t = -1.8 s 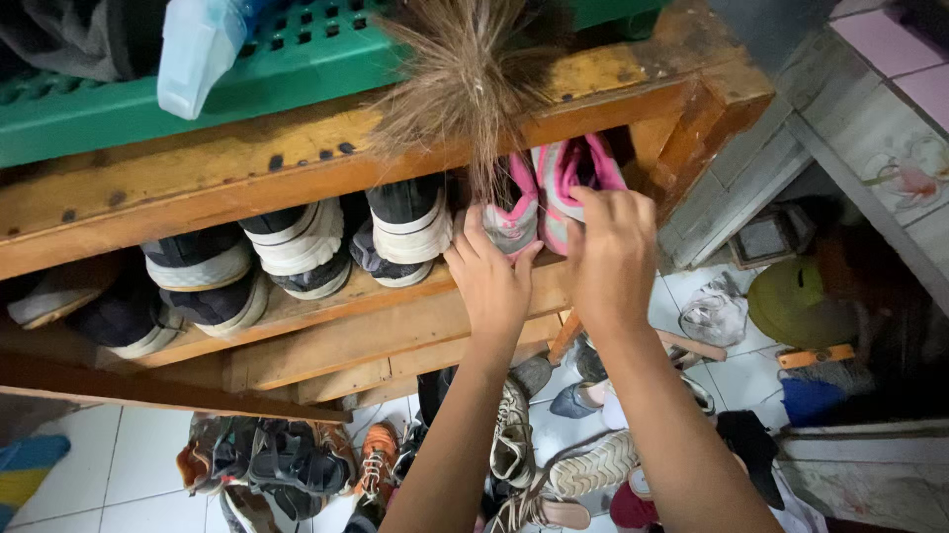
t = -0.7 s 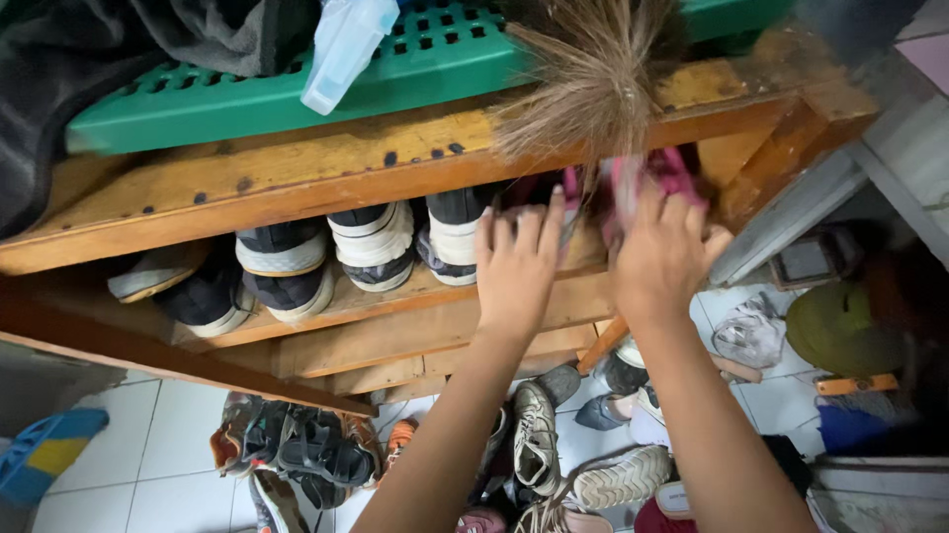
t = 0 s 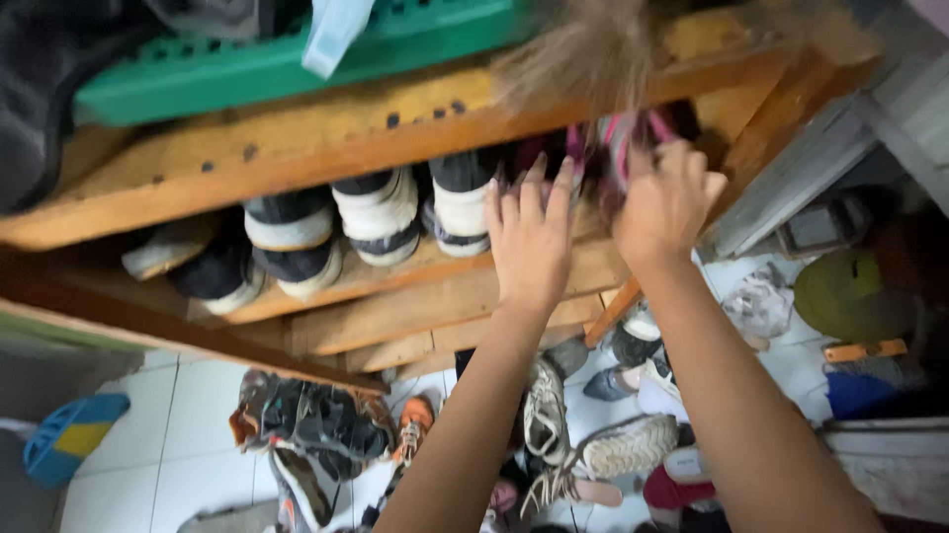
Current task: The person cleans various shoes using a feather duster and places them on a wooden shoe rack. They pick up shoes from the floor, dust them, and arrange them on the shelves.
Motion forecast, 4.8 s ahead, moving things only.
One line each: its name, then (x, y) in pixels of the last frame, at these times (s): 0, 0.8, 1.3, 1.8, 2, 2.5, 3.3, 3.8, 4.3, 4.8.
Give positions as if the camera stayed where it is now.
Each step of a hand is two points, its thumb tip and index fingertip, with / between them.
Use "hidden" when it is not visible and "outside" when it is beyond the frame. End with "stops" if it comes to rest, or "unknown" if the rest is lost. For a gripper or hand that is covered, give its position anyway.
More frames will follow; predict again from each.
pink and gray sneaker: (635, 151) (663, 171) stops
maroon and black sneaker: hidden outside outside outside outside outside outside outside outside (368, 506)
black leather lace-up shoe: (473, 406) (473, 406) (473, 406) (473, 406) (473, 406) (464, 385) (477, 433) stops
left hand: (565, 210)/(570, 162) outside/(270, 495) outside/(313, 488) (453, 486)/(452, 445) (483, 456)/(497, 429) (454, 439)/(468, 415) outside/(547, 530) (497, 528)/outside (419, 526)/(440, 532) (341, 452)/(395, 431)
right hand: (616, 194)/(629, 139) (496, 532)/(538, 506) outside (460, 492)/(488, 475) (482, 460)/(502, 450) (491, 432)/(503, 416) outside outside outside (432, 479)/(445, 478)

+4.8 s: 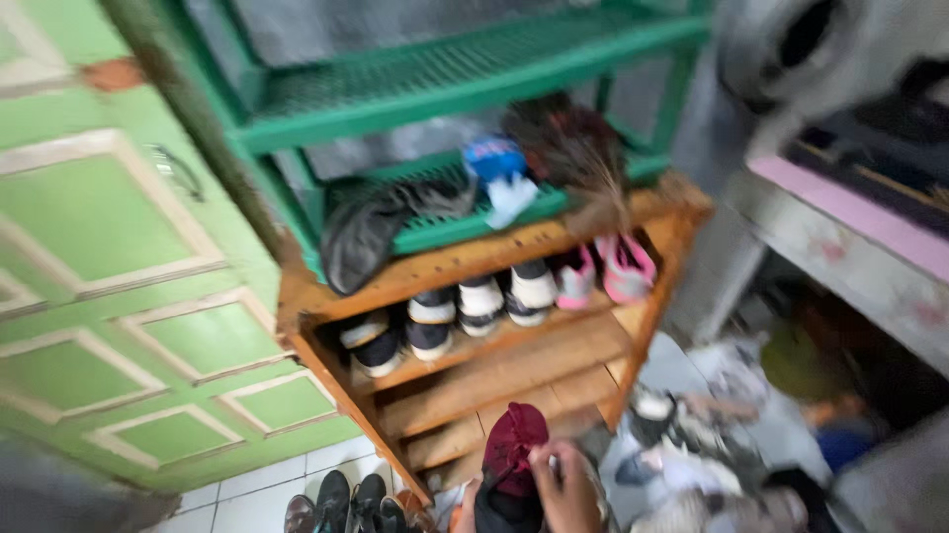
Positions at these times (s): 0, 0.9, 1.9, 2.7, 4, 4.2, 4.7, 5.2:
maroon and black sneaker: (512, 466) (562, 411) (550, 431) (533, 437) (616, 286) (605, 260) (583, 258) (583, 258)
brown feather duster: (571, 151) (573, 322) (663, 383) (588, 365) (611, 126) (611, 126) (611, 126) hidden
left hand: (472, 464)/(502, 451) (518, 419)/(564, 421) (500, 435)/(542, 443) (492, 426)/(529, 432) (575, 332)/(591, 340) (557, 325)/(576, 330) (534, 328)/(552, 329) (575, 424)/(586, 428)
right hand: (542, 452)/(548, 456) (647, 395)/(646, 361) (695, 448)/(688, 438) (657, 444)/(646, 423) (618, 334)/(635, 308) (599, 280)/(625, 245) (591, 276)/(614, 255) (636, 491)/(659, 475)

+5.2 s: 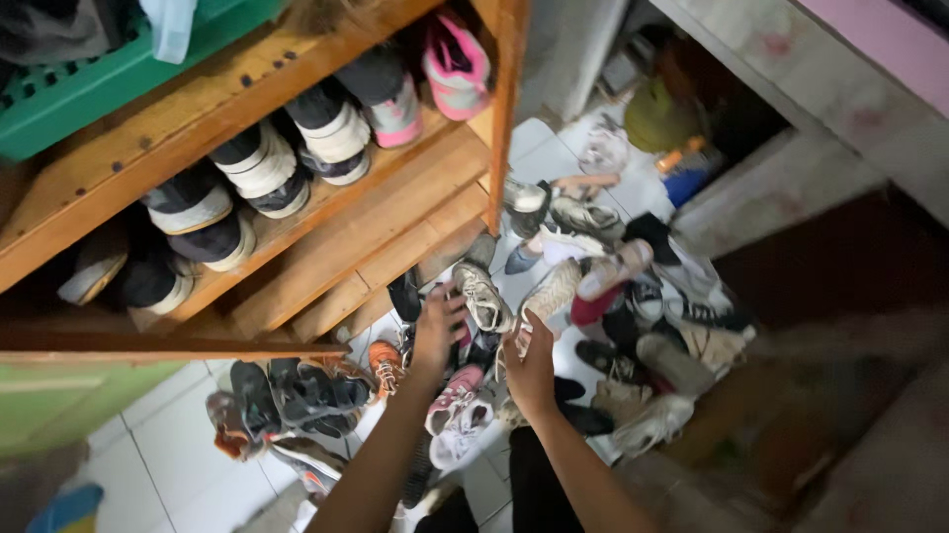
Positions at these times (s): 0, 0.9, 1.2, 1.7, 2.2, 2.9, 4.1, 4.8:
maroon and black sneaker: (595, 308) (595, 308) (595, 308) (616, 329) (599, 317) (592, 335) (377, 276) (408, 293)
beige slide sandal: (614, 269) (614, 269) (614, 269) (640, 276) (634, 272) (629, 288) hidden hidden
left hand: (435, 292)/(453, 286) (572, 347)/(584, 350) (613, 313)/(623, 314) (633, 294)/(624, 302) (615, 298)/(610, 292) (595, 316)/(589, 307) (336, 280)/(370, 259) (326, 295)/(403, 265)
right hand: (507, 337)/(529, 312) (621, 380)/(644, 377) (626, 335)/(647, 334) (610, 328)/(613, 326) (599, 317)/(594, 319) (598, 335)/(612, 337) (378, 224)/(374, 215) (452, 84)/(471, 38)

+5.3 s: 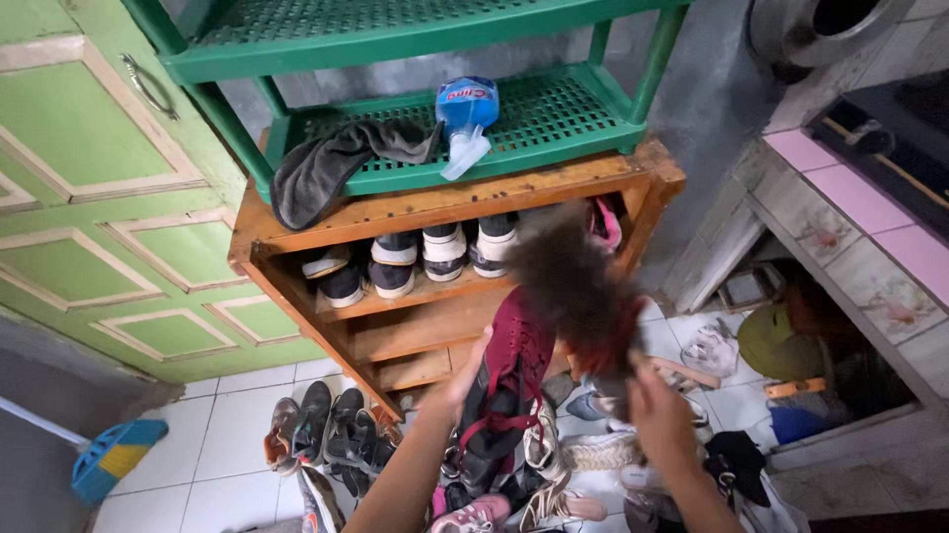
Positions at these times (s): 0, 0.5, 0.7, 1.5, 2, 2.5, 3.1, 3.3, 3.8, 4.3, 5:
maroon and black sneaker: (509, 382) (484, 409) (485, 389) (482, 414) (504, 398) (508, 389) (561, 388) (572, 382) (514, 362) (501, 366) (561, 386)
brown feather duster: (581, 296) (553, 328) (569, 316) (509, 347) (584, 299) (528, 330) (665, 299) (682, 296) (606, 311) (545, 369) (640, 301)
left hand: (485, 333)/(520, 347) (459, 352)/(499, 363) (457, 346)/(500, 360) (462, 341)/(505, 358) (511, 401)/(489, 349) (478, 365)/(508, 364) (511, 376)/(539, 381) (529, 427)/(506, 349) (483, 362)/(480, 355) (448, 364)/(462, 360) (488, 393)/(505, 359)
right hand: (633, 381)/(636, 347) (610, 412)/(611, 384) (614, 398)/(612, 383) (581, 392)/(577, 359) (624, 375)/(624, 343) (609, 392)/(609, 371) (617, 359)/(620, 348) (623, 348)/(631, 344) (621, 386)/(626, 382) (612, 416)/(622, 401) (622, 360)/(619, 377)

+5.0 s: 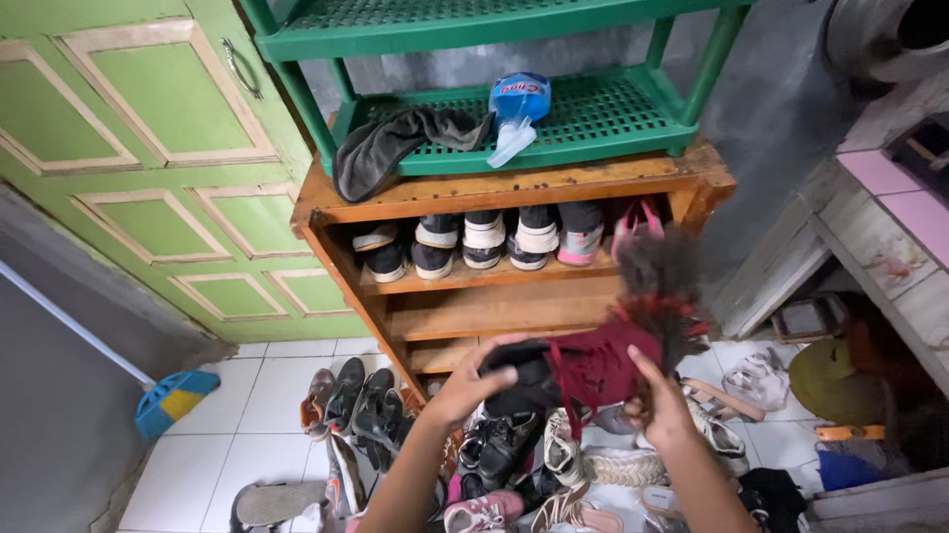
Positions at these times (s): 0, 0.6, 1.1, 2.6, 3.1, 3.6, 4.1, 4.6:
maroon and black sneaker: (571, 370) (519, 335) (519, 322) (532, 319) (523, 318) (536, 310) (548, 322) (559, 331)
brown feather duster: (660, 296) (582, 293) (590, 284) (650, 280) (597, 105) stops
left hand: (498, 362)/(518, 336) (497, 343)/(500, 331) (457, 331)/(510, 347) (460, 337)/(510, 347) (466, 344)/(516, 351) (474, 333)/(523, 343) (491, 341)/(536, 349) (494, 335)/(540, 352)
right hand: (638, 354)/(633, 372) (614, 377)/(616, 393) (628, 356)/(639, 353) (665, 360)/(672, 370) (611, 163)/(667, 126) (560, 388)/(562, 385) (534, 349)/(540, 337) (562, 306)/(601, 285)

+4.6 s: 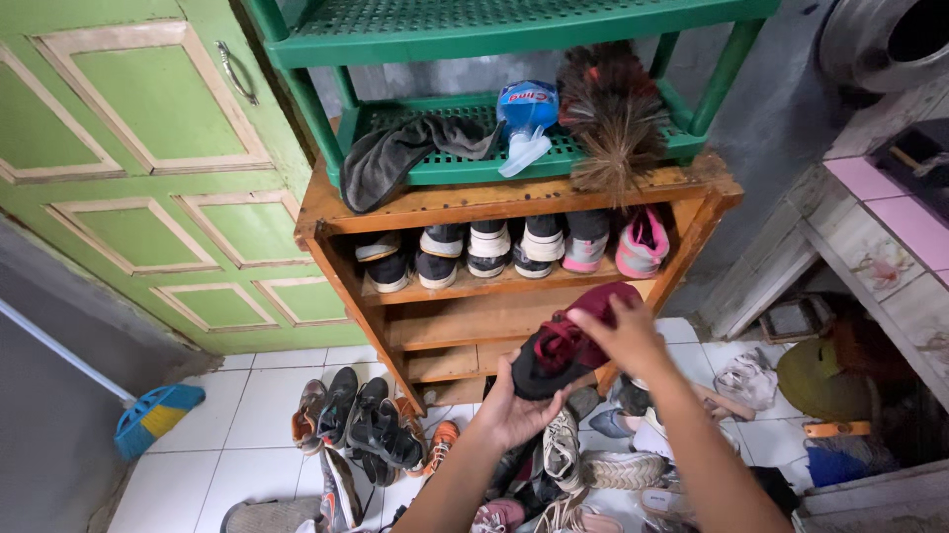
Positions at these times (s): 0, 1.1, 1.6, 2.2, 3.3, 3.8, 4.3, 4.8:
maroon and black sneaker: (575, 341) (578, 352) (639, 307) (677, 227) (658, 241) (654, 223) (659, 216) (659, 216)
left hand: (510, 347)/(556, 363) (516, 356)/(558, 373) (585, 347)/(628, 357) (601, 274)/(616, 271) (599, 263)/(597, 255) (606, 253)/(606, 245) (599, 275)/(600, 267) (553, 398)/(561, 391)
right hand: (578, 316)/(616, 294) (540, 382)/(572, 390) (605, 376)/(634, 352) (672, 258)/(702, 234) (646, 260)/(665, 257) (642, 237)/(671, 226) (668, 312)/(669, 307) (585, 421)/(588, 412)

